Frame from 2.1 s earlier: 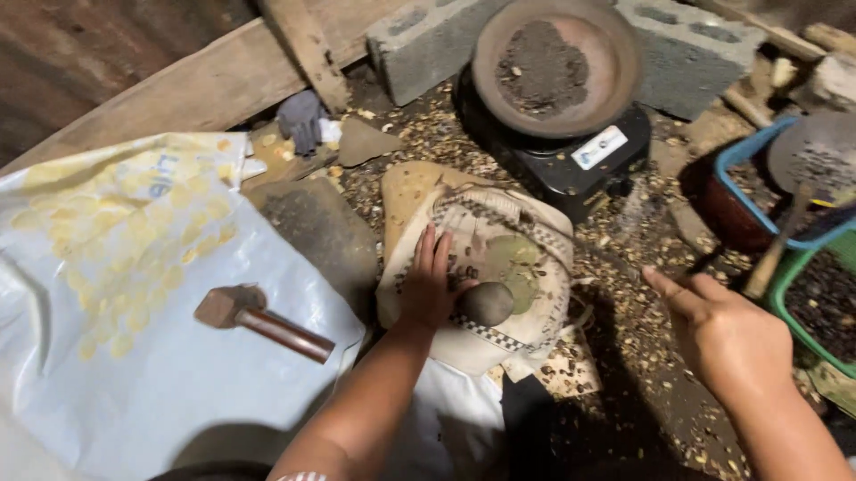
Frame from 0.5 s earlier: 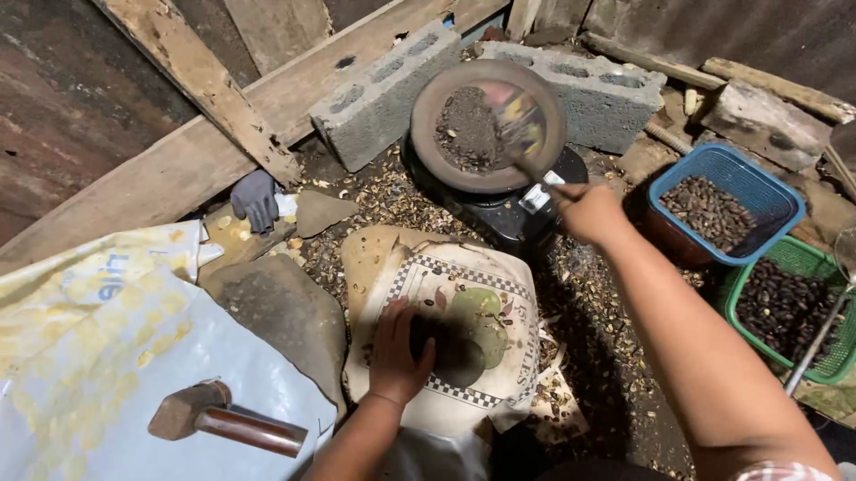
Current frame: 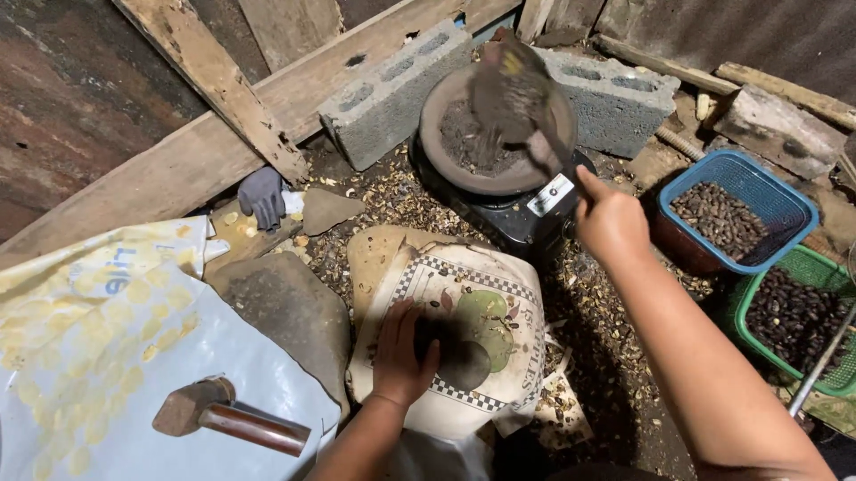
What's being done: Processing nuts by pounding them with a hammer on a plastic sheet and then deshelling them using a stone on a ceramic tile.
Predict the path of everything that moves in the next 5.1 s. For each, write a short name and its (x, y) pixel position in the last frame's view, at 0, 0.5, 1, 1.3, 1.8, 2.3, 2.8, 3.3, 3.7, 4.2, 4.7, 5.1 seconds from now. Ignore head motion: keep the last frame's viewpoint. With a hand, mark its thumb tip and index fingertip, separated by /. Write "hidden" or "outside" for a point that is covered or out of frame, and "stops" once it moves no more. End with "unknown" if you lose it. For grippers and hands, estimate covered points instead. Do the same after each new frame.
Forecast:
perforated skimmer with wooden handle: (538, 120) (527, 125) (514, 139) (551, 125) (504, 158) stops
round grey stone: (464, 363) (464, 363) (464, 363) (464, 363) (436, 375) (481, 320) (455, 333) (450, 340) (454, 325) (430, 328) (434, 331) (423, 326)
left hand: (438, 345)/(421, 309) (435, 347)/(420, 308) (435, 346)/(420, 309) (430, 348)/(416, 311) (415, 314)/(417, 296) (452, 339)/(443, 331) (437, 341)/(432, 330) (440, 336)/(438, 329) (430, 333)/(430, 321) (428, 328)/(428, 312) (427, 325)/(427, 317) (421, 325)/(422, 309)
right hand: (592, 203)/(588, 170) (574, 210)/(571, 183) (562, 217)/(555, 189) (592, 204)/(593, 175) (446, 407)/(440, 369) (479, 330)/(493, 300) (459, 345)/(458, 309) (461, 351)/(452, 318) (457, 335)/(460, 303) (441, 340)/(436, 311) (446, 348)/(438, 317) (438, 337)/(428, 308)

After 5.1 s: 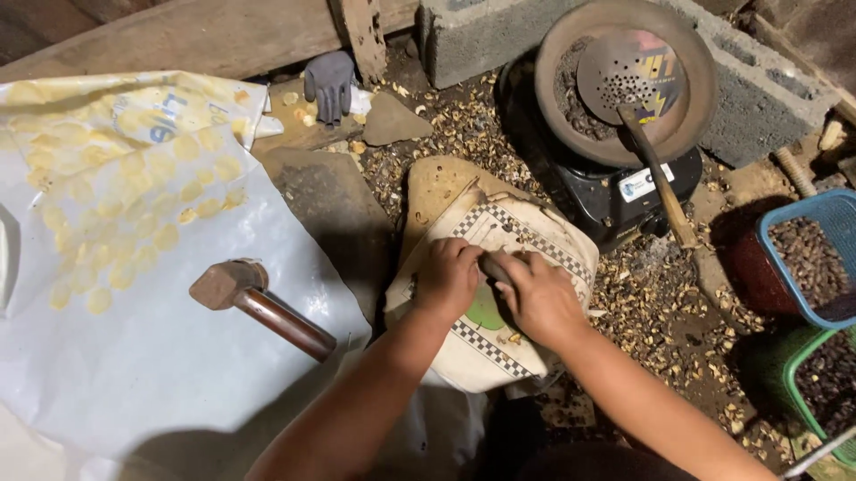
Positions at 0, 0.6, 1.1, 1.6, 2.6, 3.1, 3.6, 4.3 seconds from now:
round grey stone: (495, 267) (510, 270) (512, 252) (490, 253) (492, 246) (496, 254) (495, 252) (478, 255)
left hand: (475, 268)/(481, 253) (481, 271)/(481, 259) (468, 269)/(466, 257) (464, 263)/(466, 251) (460, 265)/(463, 250) (470, 271)/(467, 259) (461, 261)/(460, 248) (435, 279)/(447, 251)
right hand: (500, 283)/(496, 252) (510, 290)/(507, 255) (512, 264)/(517, 238) (494, 273)/(494, 242) (497, 264)/(499, 228) (501, 276)/(504, 240) (497, 268)/(502, 240) (484, 274)/(480, 244)

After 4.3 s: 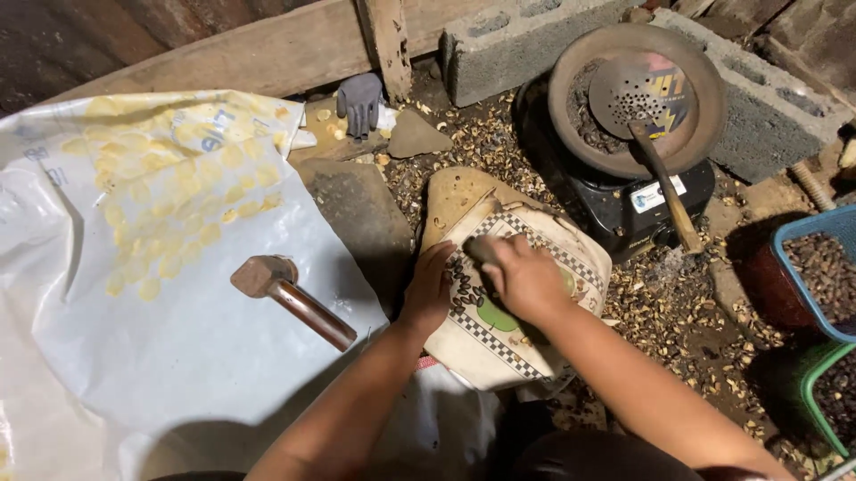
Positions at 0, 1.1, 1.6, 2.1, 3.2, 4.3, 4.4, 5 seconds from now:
round grey stone: (484, 250) (546, 252) (514, 253) (523, 261) (569, 274) (562, 276) stops
left hand: (444, 274)/(455, 247) (495, 279)/(490, 273) (463, 241)/(467, 225) (474, 299)/(452, 254) (428, 291)/(414, 257) (423, 330)/(431, 322) (411, 302)/(421, 306) (449, 328)/(455, 338)
right hand: (489, 267)/(486, 240) (545, 270)/(554, 240) (520, 274)/(517, 244) (529, 281)/(528, 245) (568, 305)/(555, 264) (488, 402)/(493, 400) (490, 413)/(489, 410) (521, 308)/(526, 299)

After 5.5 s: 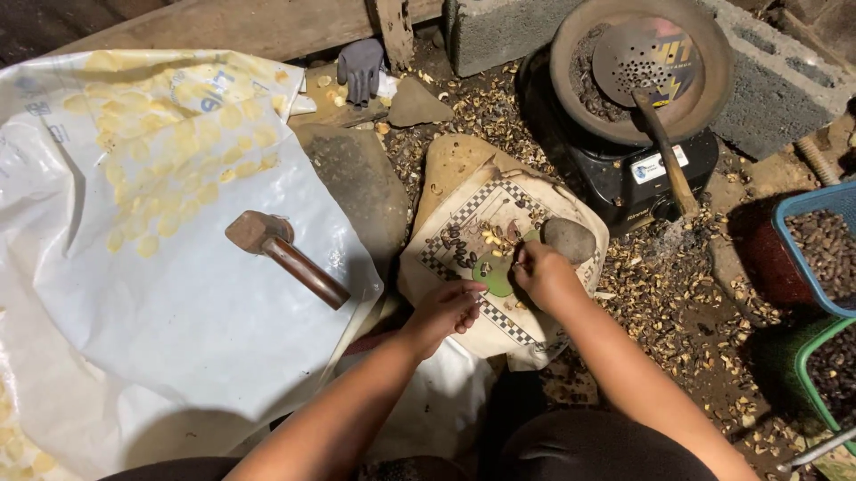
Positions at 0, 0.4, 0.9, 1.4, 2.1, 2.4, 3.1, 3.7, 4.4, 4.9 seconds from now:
short-handled hammer: (278, 250) (278, 250) (278, 250) (278, 250) (278, 250) (278, 250) (278, 250) (278, 250) (341, 259) (275, 126)
handful of yellow nut kernels: (494, 240) (494, 240) (494, 240) (494, 240) (467, 291) (435, 275) (459, 283) (137, 150) hidden hidden
left hand: (474, 297)/(484, 287) (461, 280)/(477, 282) (488, 240)/(485, 235) (480, 239)/(482, 230) (466, 267)/(477, 277) (437, 257)/(442, 257) (456, 255)/(469, 257) (137, 126)/(160, 132) (241, 231)/(237, 219) (290, 187)/(291, 187)
right hand: (517, 272)/(523, 264) (536, 287)/(545, 289) (524, 261)/(524, 255) (522, 265)/(521, 264) (496, 252)/(497, 240) (525, 250)/(520, 244) (502, 273)/(496, 260) (407, 282)/(401, 257) (347, 283)/(364, 269) (297, 156)/(291, 183)

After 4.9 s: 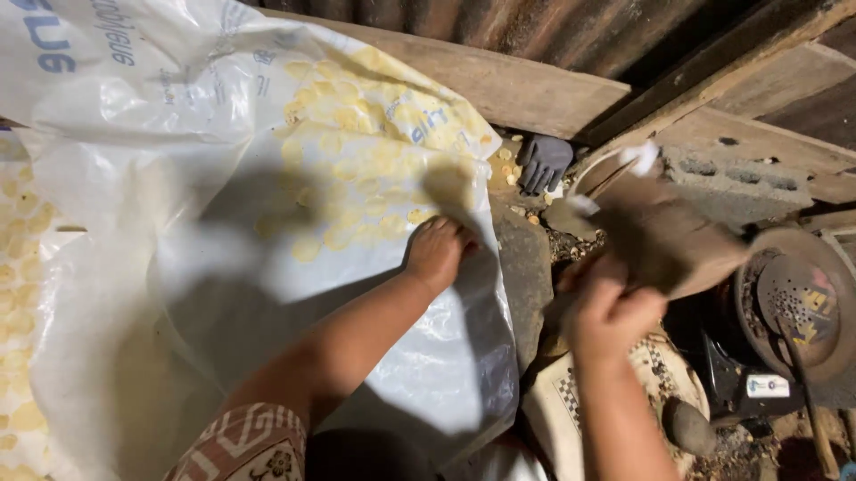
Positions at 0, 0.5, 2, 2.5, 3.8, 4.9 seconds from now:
short-handled hammer: (649, 247) (510, 235) (444, 244) (482, 231) (423, 212) (360, 259)
left hand: (470, 242)/(467, 240) (426, 260)/(423, 249) (387, 269)/(380, 252) (395, 257)/(391, 250) (374, 264)/(365, 264) (302, 292)/(303, 281)
right hand: (609, 264)/(584, 283) (493, 254)/(518, 256) (437, 263)/(462, 265) (469, 255)/(460, 269) (420, 239)/(426, 271) (362, 284)/(394, 274)

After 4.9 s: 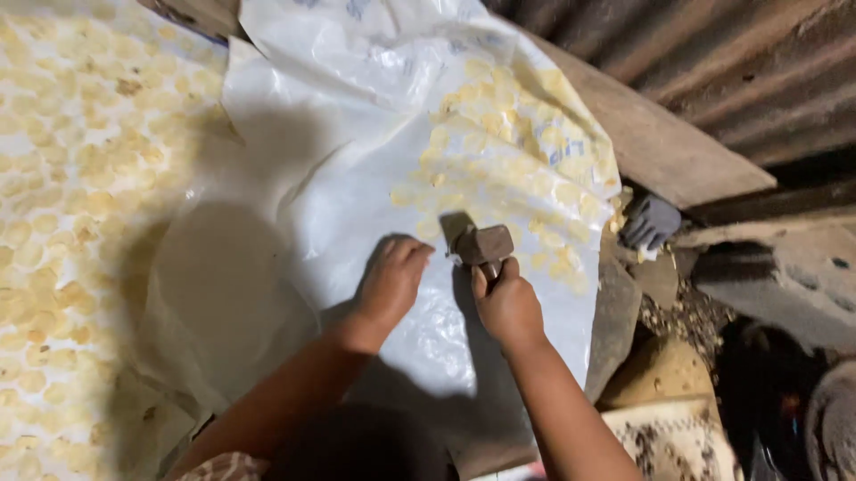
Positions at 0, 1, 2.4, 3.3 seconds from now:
short-handled hammer: (486, 250) (469, 224) (506, 182) (455, 250)
left hand: (428, 259)/(434, 250) (405, 266)/(404, 252) (394, 243)/(381, 216) (374, 273)/(380, 264)
right hand: (477, 273)/(501, 275) (460, 248)/(489, 256) (464, 217)/(457, 246) (439, 283)/(429, 299)

